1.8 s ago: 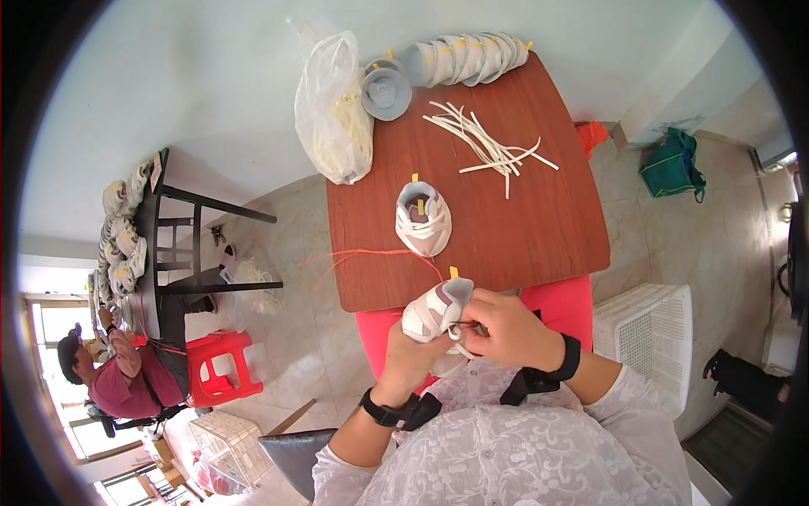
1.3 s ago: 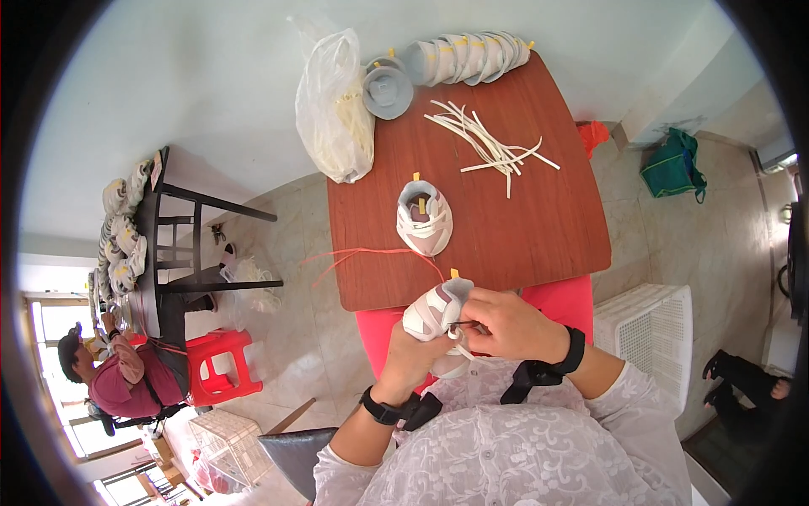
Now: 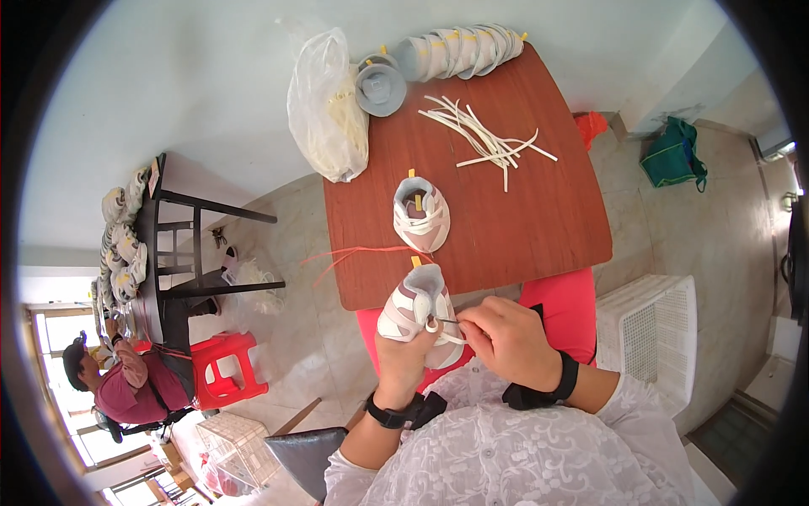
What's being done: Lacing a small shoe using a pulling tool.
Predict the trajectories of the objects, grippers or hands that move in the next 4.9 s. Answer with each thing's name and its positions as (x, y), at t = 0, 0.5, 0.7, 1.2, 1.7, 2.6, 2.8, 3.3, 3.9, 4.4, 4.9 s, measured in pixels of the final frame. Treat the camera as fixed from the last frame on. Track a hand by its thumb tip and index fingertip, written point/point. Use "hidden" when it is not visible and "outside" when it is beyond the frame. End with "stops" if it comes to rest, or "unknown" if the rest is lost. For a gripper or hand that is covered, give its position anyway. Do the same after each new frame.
white shoelace: (450, 338) (445, 329) (453, 342) (451, 343) (447, 337) (450, 340) (452, 338) (453, 327) (452, 323) stops
left hand: (438, 322)/(422, 296) (441, 330)/(428, 301) (446, 326)/(436, 305) (444, 326)/(432, 297) (433, 322)/(414, 293) (435, 328)/(420, 298) (442, 328)/(428, 303) (450, 322)/(436, 302) stops
right hand: (468, 325)/(470, 320) (459, 330)/(463, 324) (463, 332)/(466, 319) (456, 327)/(462, 313) (469, 333)/(472, 326) (474, 334)/(479, 330) (477, 333)/(486, 335) (473, 338)/(475, 330) (463, 321)/(469, 319) stops

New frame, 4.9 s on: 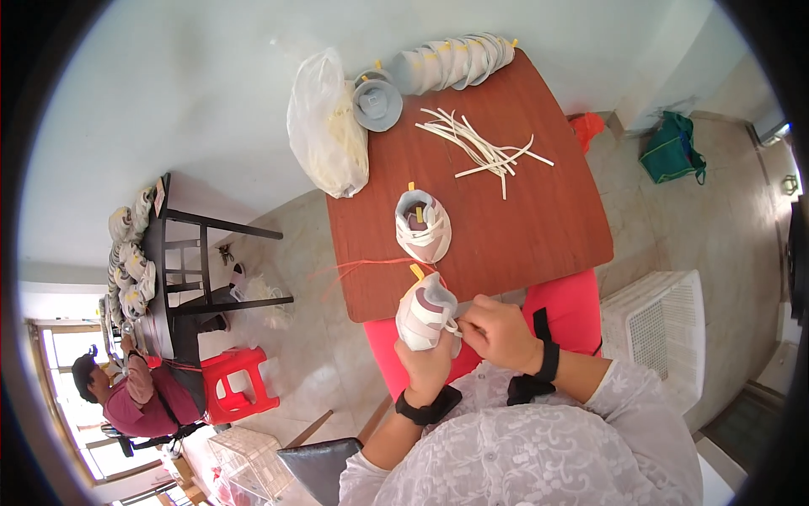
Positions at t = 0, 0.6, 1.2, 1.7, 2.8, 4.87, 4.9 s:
small white and mauve shoe upper: (427, 312) (434, 316) (446, 319) (438, 317) (462, 321) (457, 326) (457, 325)
green-handled pulling tool: hidden (490, 327) (496, 330) (502, 332) (507, 328) (504, 343) (504, 344)
white shoelace: (453, 329) (465, 353) (479, 354) (474, 348) (491, 365) (474, 349) (474, 351)
left hand: (448, 323)/(439, 310) (454, 335)/(432, 296) (475, 340)/(459, 302) (470, 341)/(453, 298) (482, 349)/(478, 315) (473, 357)/(469, 309) (473, 356)/(470, 311)
right hand: (466, 325)/(473, 326) (476, 335)/(478, 338) (491, 341)/(492, 336) (494, 334)/(495, 332) (496, 337)/(489, 323) (494, 342)/(492, 328) (495, 344)/(493, 332)

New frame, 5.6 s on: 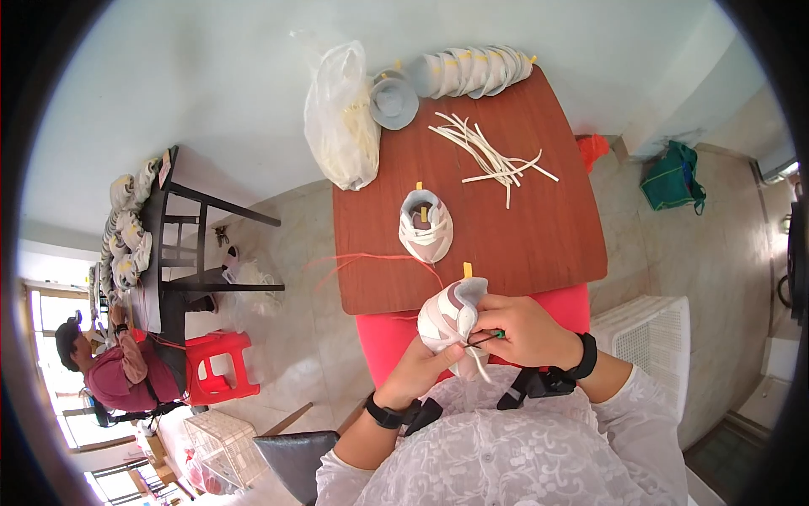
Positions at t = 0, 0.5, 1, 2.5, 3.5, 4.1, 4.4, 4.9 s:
small white and mauve shoe upper: (453, 320) (458, 317) (458, 320) (428, 310) (453, 315) (454, 316) (443, 313) (437, 313)
green-handled pulling tool: (490, 338) (481, 326) (484, 328) (532, 297) (482, 309) (474, 314) (501, 302) (499, 316)
white shoelace: (474, 355) (473, 350) (447, 349) (462, 340) (467, 340) (467, 346) (462, 342) (454, 326)
left hand: (464, 349)/(471, 320) (461, 341)/(462, 315) (453, 331)/(456, 308) (419, 325)/(427, 301) (449, 338)/(450, 311) (446, 334)/(451, 310) (433, 322)/(441, 304) (432, 324)/(434, 300)
right hand: (480, 343)/(469, 332) (476, 331)/(469, 312) (477, 333)/(471, 324) (504, 296)/(504, 292) (485, 313)/(476, 295) (480, 309)/(473, 299) (484, 305)/(478, 287) (481, 330)/(482, 321)

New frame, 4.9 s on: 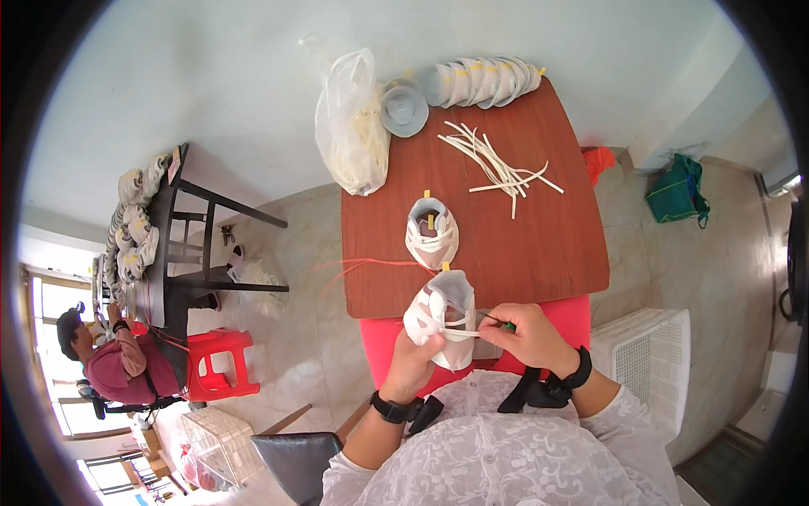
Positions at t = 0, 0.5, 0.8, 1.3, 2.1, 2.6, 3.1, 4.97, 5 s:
green-handled pulling tool: (502, 324) (488, 328) (478, 331) (477, 333) (482, 378) (474, 373) (487, 380) (506, 332) (504, 337)
white shoelace: (458, 333) (463, 333) (468, 335) (471, 356) (465, 354) (456, 360) (463, 357) (461, 322) (464, 321)
left hand: (436, 330)/(439, 306) (451, 340)/(449, 316) (458, 340)/(455, 317) (467, 351)/(456, 317) (460, 356)/(449, 321) (456, 355)/(453, 333) (455, 353)/(450, 324) (441, 338)/(439, 308) (442, 339)/(440, 308)
right hand: (484, 337)/(485, 329) (475, 341)/(484, 327) (468, 341)/(476, 325) (483, 334)/(476, 327) (494, 357)/(486, 352) (490, 352)/(484, 348) (493, 354)/(492, 350) (484, 351)/(489, 329) (483, 354)/(487, 328)

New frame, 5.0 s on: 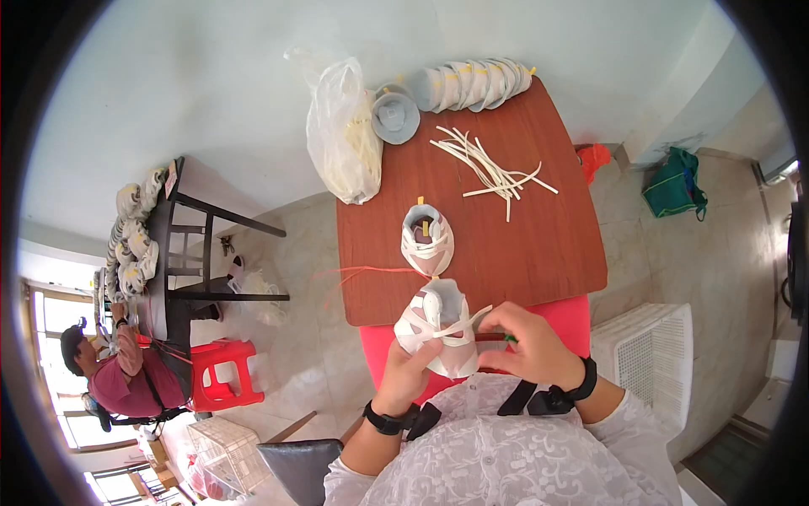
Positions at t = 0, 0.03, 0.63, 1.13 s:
small white and mauve shoe upper: (436, 328) (439, 325) (464, 328) (458, 327)
green-handled pulling tool: (503, 336) (501, 342) (498, 332) (485, 344)
white shoelace: (458, 328) (461, 326) (475, 344) (467, 352)
left hand: (439, 344)/(436, 314) (440, 345)/(437, 314) (459, 347)/(457, 315) (450, 349)/(447, 308)
right hand: (482, 356)/(486, 334) (480, 359)/(483, 333) (496, 346)/(497, 333) (489, 347)/(489, 329)

